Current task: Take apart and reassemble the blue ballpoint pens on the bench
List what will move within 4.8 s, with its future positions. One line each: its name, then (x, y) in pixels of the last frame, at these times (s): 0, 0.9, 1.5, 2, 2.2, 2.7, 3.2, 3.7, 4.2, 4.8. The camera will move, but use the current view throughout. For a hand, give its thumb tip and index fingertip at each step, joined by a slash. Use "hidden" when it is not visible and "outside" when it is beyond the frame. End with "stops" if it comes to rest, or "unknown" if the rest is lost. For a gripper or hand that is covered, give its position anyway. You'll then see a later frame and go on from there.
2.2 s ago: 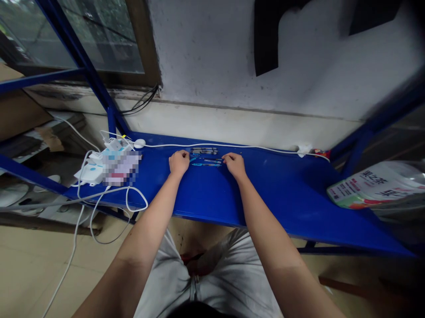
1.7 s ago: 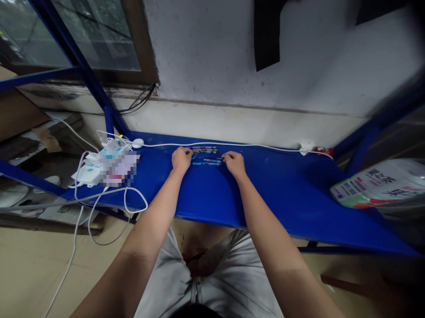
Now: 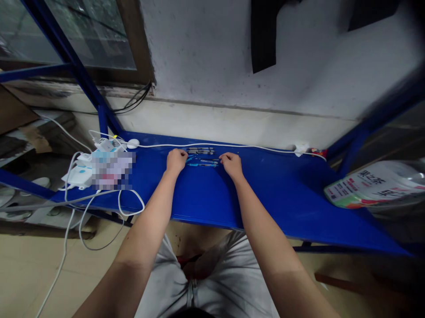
blue ballpoint pen: (201, 161) (201, 161) (206, 161) (207, 158) stops
left hand: (185, 156)/(189, 158) (191, 154)/(196, 153) (193, 155)/(198, 155) (195, 156)/(199, 156) (195, 156)/(199, 155) (197, 157)/(200, 156) (196, 157)/(200, 157) (197, 157)/(201, 156) (193, 157)/(196, 155) (197, 158)/(196, 156)
right hand: (224, 157)/(218, 159) (222, 157)/(218, 158) (214, 161)/(213, 162) (214, 160)/(213, 161) (217, 157)/(215, 156) (218, 158)/(214, 157) (215, 158)/(212, 158) (212, 158)/(209, 158) (218, 157)/(216, 156) (223, 161)/(220, 159)

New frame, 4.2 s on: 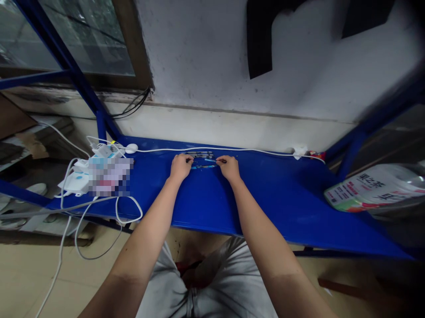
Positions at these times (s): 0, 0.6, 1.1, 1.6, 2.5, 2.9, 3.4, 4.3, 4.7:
blue ballpoint pen: (205, 161) (206, 162) (207, 162) (208, 161) (207, 161) (206, 161) (202, 161) (191, 155) (192, 155)
left hand: (192, 161)/(195, 159) (196, 162)/(195, 161) (199, 170)/(200, 170) (200, 168)/(200, 169) (193, 162)/(194, 159) (190, 161)/(192, 159) (190, 161)/(192, 164) (188, 149)/(186, 153) (191, 148)/(189, 153)

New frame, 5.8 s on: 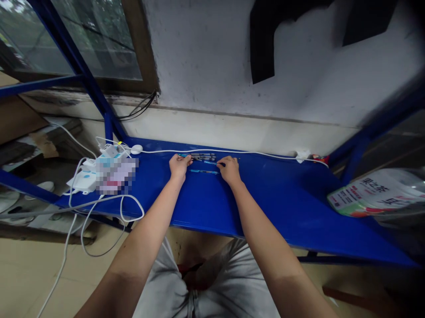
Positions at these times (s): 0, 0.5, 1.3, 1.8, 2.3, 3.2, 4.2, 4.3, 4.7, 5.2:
blue ballpoint pen: (191, 158) (196, 158) (199, 156) (199, 154) (199, 155) (194, 156) (197, 156) (196, 157) (196, 157) (209, 155)
left hand: (192, 154)/(184, 158) (195, 152)/(189, 157) (200, 152)/(196, 153) (198, 149)/(194, 154) (199, 149)/(196, 150) (194, 150)/(191, 151) (195, 151)/(194, 150) (195, 151)/(193, 151) (197, 152)/(194, 153) (206, 154)/(204, 153)
right hand: (218, 164)/(216, 164) (214, 163)/(212, 163) (213, 163)/(211, 165) (211, 163)/(210, 167) (210, 164)/(208, 169) (205, 165)/(203, 170) (207, 163)/(204, 167) (206, 164)/(204, 168) (204, 166)/(205, 170) (220, 155)/(220, 154)

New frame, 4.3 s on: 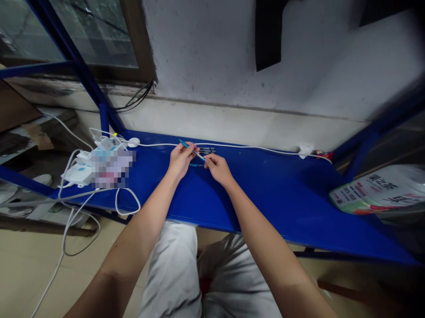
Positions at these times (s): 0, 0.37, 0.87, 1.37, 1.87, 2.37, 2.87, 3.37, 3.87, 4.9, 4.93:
blue ballpoint pen: (195, 151) (195, 151) (208, 149) (207, 151) (208, 151) (207, 152) (207, 152) (207, 152) (206, 152) (203, 161) (203, 161)
left hand: (193, 144)/(192, 144) (195, 145)/(192, 146) (205, 148)/(203, 147) (195, 147)/(198, 149) (194, 146)/(199, 149) (194, 146)/(199, 150) (192, 143)/(199, 148) (191, 142)/(198, 149) (190, 142)/(198, 150) (194, 160)/(195, 159) (194, 160)/(195, 160)
right hand: (205, 158)/(203, 162) (203, 160)/(203, 164) (220, 148)/(219, 148) (226, 147)/(218, 146) (225, 148)/(218, 148) (225, 151)/(222, 151) (224, 151)/(223, 152) (224, 151)/(223, 150) (223, 151)/(223, 150) (214, 162)/(211, 161) (214, 162)/(211, 161)

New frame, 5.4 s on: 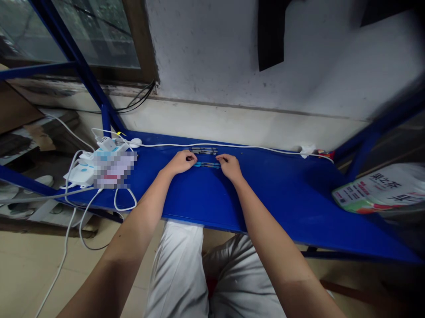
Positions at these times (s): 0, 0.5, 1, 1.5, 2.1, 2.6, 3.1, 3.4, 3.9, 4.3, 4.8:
dark ballpoint pen: (205, 152) (204, 152) (202, 151) (200, 148) (200, 150) (199, 150) (201, 150) (201, 150) (199, 153) (199, 149) (185, 147)
right hand: (219, 158)/(215, 159) (218, 158)/(217, 153) (216, 156)/(215, 152) (207, 155)/(204, 160) unknown

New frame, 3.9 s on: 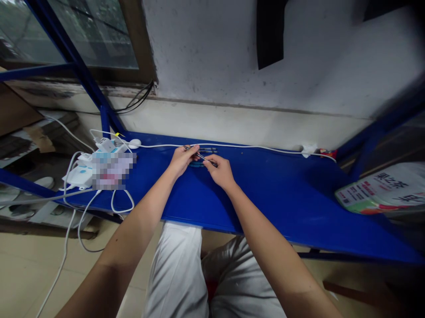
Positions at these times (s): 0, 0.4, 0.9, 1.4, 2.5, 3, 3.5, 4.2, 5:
dark ballpoint pen: (197, 154) (197, 149) (183, 148) (184, 151) (184, 151) (193, 151) (196, 151) (199, 153) (199, 154)
thin pen refill: hidden hidden (221, 157) (220, 159) (218, 157) (213, 156) (215, 158) stops
left hand: (200, 144)/(193, 151) (202, 149)/(197, 148) (188, 144)/(182, 144) (190, 150)/(185, 148) (189, 148)/(184, 148) (201, 146)/(193, 149) (198, 148)/(197, 149) (193, 154)/(194, 153) (188, 152)/(190, 156)
right hand: (204, 161)/(203, 162) (206, 158)/(206, 157) (219, 156)/(220, 157) (218, 161)/(217, 159) (217, 158)/(216, 157) (213, 156)/(210, 155) (218, 157)/(215, 156) (226, 157)/(221, 157) unknown

